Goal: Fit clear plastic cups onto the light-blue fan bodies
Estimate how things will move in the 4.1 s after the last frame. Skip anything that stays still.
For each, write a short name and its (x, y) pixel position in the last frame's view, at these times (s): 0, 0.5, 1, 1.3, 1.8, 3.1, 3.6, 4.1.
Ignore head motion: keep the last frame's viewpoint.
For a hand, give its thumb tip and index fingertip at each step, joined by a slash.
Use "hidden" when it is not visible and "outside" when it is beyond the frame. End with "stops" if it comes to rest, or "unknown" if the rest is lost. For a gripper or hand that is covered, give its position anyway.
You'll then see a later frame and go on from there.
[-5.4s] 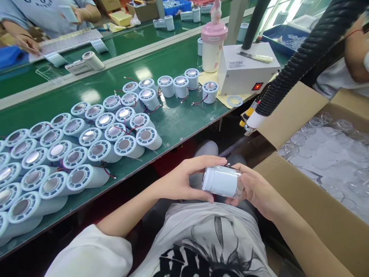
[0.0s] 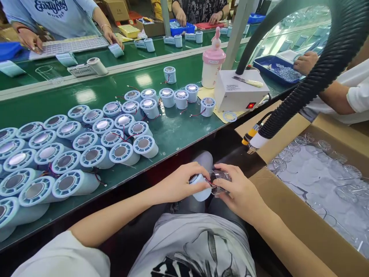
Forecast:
light-blue fan body: (200, 188) (208, 184) (222, 169) (237, 156) (227, 176) (218, 194) stops
clear plastic cup: (220, 182) (216, 186) (230, 173) (243, 161) (235, 179) (226, 196) stops
left hand: (211, 187)/(211, 183) (212, 204)/(217, 175) (226, 178)/(225, 159) (244, 157)/(239, 150) (225, 193)/(233, 164) (207, 220)/(227, 179) (212, 216)/(228, 182) (213, 220)/(226, 175)
right hand: (220, 189)/(214, 186) (225, 177)/(223, 188) (228, 184)/(232, 170) (237, 169)/(245, 159) (235, 194)/(238, 176) (235, 184)/(226, 192) (234, 177)/(216, 205) (229, 211)/(226, 183)

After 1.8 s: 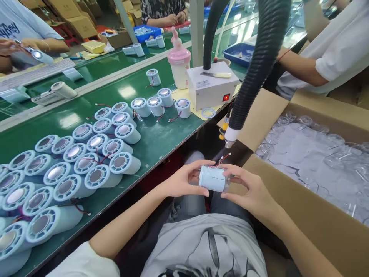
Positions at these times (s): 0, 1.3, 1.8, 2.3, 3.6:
light-blue fan body: (212, 178) (201, 201) stops
clear plastic cup: (219, 180) (209, 202) (210, 201) (206, 202) (234, 211)
left hand: (210, 197)/(216, 165) (194, 231)/(205, 185) (197, 227)/(206, 189) (197, 232)/(205, 181) (195, 215)/(202, 186)
right hand: (222, 194)/(222, 176) (215, 187)/(212, 196) (217, 178)/(204, 211) (215, 217)/(207, 188) (242, 228)/(239, 214)

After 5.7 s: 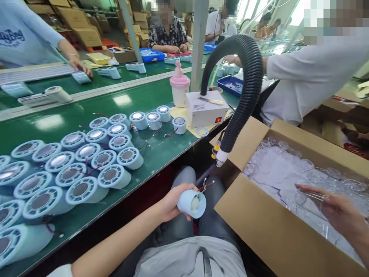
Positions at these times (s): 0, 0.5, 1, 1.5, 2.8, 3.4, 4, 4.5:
light-blue fan body: (191, 203) (174, 212) (167, 219) (172, 214) (164, 237) (165, 238) (195, 198) (217, 179)
clear plastic cup: (311, 199) (217, 213) (190, 200) (180, 213) (172, 236) (173, 239) (201, 200) (224, 182)
left hand: (195, 185)/(198, 194) (185, 187)/(188, 198) (188, 209)/(188, 202) (189, 227)/(193, 193) (183, 255)/(193, 201) (180, 259)/(191, 203) (197, 208)/(202, 172) (212, 192)/(217, 164)
right hand: (321, 194)/(305, 196) (242, 213)/(214, 208) (197, 206)/(193, 205) (197, 194)/(201, 210) (200, 218)/(198, 206) (198, 200)/(201, 216) (207, 181)/(201, 204) (220, 170)/(213, 186)

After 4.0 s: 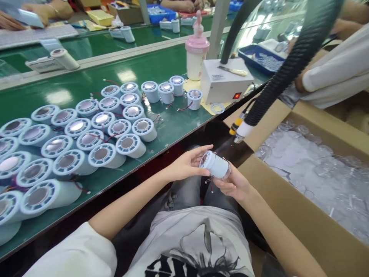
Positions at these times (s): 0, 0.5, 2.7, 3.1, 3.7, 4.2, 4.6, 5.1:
light-blue fan body: (214, 165) (218, 156) hidden (118, 76) stops
clear plastic cup: (220, 168) (224, 160) hidden (119, 78) stops
light-blue fan body: (130, 145) (130, 145) (130, 145) (130, 145) (134, 164) (174, 198) (181, 183) (185, 181)
clear plastic cup: hidden hidden hidden hidden hidden (195, 176) (192, 183) (192, 182)
left hand: (211, 177)/(215, 146) (225, 165)/(230, 140) unknown
right hand: (218, 156)/(212, 176) (232, 147)/(224, 161) (319, 155)/(314, 156) unknown

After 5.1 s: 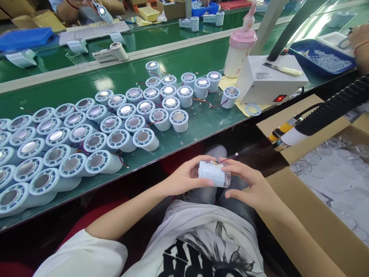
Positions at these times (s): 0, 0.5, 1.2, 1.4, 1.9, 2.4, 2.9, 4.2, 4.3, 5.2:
light-blue fan body: (212, 174) (214, 181) (256, 152) (257, 150) (232, 173) (232, 179) (230, 181) (44, 128) stops
clear plastic cup: (220, 176) (223, 184) (266, 157) (269, 156) (246, 177) (244, 183) (242, 185) hidden hidden (216, 167)
light-blue fan body: (145, 139) (145, 139) (145, 139) (145, 139) (145, 139) (145, 139) (145, 139) (145, 139) (145, 139) (193, 182)
left hand: (215, 185)/(217, 161) (213, 204)/(221, 165) (267, 153)/(265, 141) (268, 152)/(265, 140) (232, 191)/(247, 161) (229, 200)/(246, 164) (229, 205)/(243, 166) (109, 131)/(88, 131) (146, 139)/(125, 144) (201, 176)/(207, 178)
right hand: (225, 190)/(222, 172) (226, 197)/(224, 174) (262, 164)/(268, 158) (268, 162)/(271, 155) (245, 191)/(250, 170) (253, 184)/(245, 172) (254, 177)/(241, 180) unknown

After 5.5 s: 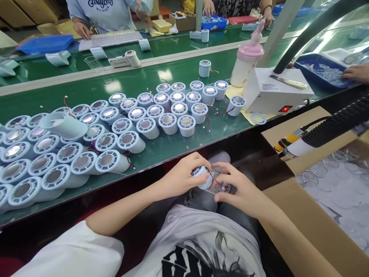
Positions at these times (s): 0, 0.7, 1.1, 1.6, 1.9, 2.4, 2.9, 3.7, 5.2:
clear plastic cup: (219, 182) (219, 177) (222, 181) (227, 185) (228, 188) (229, 190) (232, 193) (228, 186) hidden
light-blue fan body: (202, 178) (209, 176) (215, 179) (218, 183) (219, 187) (220, 188) (222, 190) (221, 184) hidden
left hand: (209, 176)/(212, 174) (217, 193)/(217, 165) (216, 197)/(223, 167) (216, 208)/(226, 167) (215, 213)/(227, 169) (216, 214)/(228, 173) (215, 147)/(214, 147) (222, 202)/(225, 168) unknown
right hand: (213, 192)/(212, 191) (218, 183)/(225, 190) (228, 179)/(234, 183) (230, 199)/(229, 177) (231, 199)/(230, 175) (235, 188)/(230, 178) (236, 174)/(230, 184) (238, 186)/(238, 176) unknown

